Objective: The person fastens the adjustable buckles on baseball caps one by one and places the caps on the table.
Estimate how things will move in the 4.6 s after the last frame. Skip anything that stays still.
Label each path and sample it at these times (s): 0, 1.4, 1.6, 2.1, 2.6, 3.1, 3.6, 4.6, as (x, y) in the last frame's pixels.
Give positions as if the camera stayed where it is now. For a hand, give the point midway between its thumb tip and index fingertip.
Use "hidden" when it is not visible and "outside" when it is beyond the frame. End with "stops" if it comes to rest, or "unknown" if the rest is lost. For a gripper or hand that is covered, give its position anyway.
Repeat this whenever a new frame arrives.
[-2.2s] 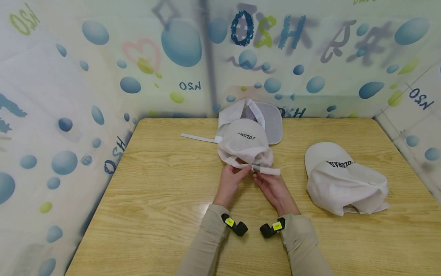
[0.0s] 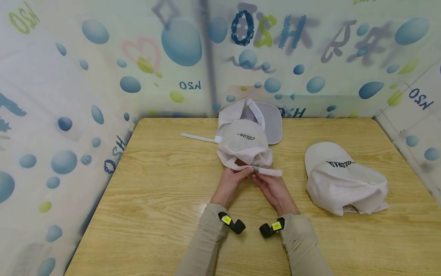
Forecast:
white baseball cap with black lettering: (245, 144) (245, 144) (247, 144) (247, 147) (247, 147) (247, 147) (247, 148) (245, 154)
left hand: (248, 168) (247, 161) (248, 162) (246, 163) (239, 160) (242, 161) (241, 162) (213, 152)
right hand: (253, 169) (253, 169) (254, 169) (255, 169) (255, 169) (255, 169) (262, 160) (272, 158)

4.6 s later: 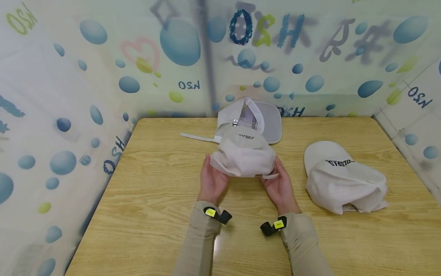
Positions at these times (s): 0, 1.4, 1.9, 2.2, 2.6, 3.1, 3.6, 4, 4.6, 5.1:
white baseball cap with black lettering: (244, 153) (229, 154) (194, 157) (173, 161) (159, 164) stops
left hand: (212, 152) (199, 150) (165, 154) (143, 157) (130, 158) (129, 160) (121, 161) (111, 164) (82, 177) (165, 156)
right hand: (271, 157) (253, 156) (220, 157) (199, 160) (184, 164) (182, 164) (181, 167) (186, 166) (211, 158) (256, 153)

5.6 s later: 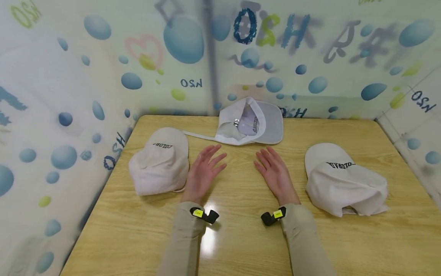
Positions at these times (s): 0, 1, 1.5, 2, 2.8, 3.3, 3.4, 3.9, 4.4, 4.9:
white baseball cap with black lettering: (249, 123) (249, 123) (249, 129) (240, 131) (244, 145) (244, 144) (245, 145) (245, 144) (246, 138) (242, 130)
left hand: (204, 151) (221, 143) (227, 142) (217, 141) (211, 144) (217, 143) (218, 143) (218, 142) (229, 150) (224, 150)
right hand: (266, 150) (263, 145) (256, 154) (268, 148) (264, 152) (257, 157) (257, 156) (262, 152) stops

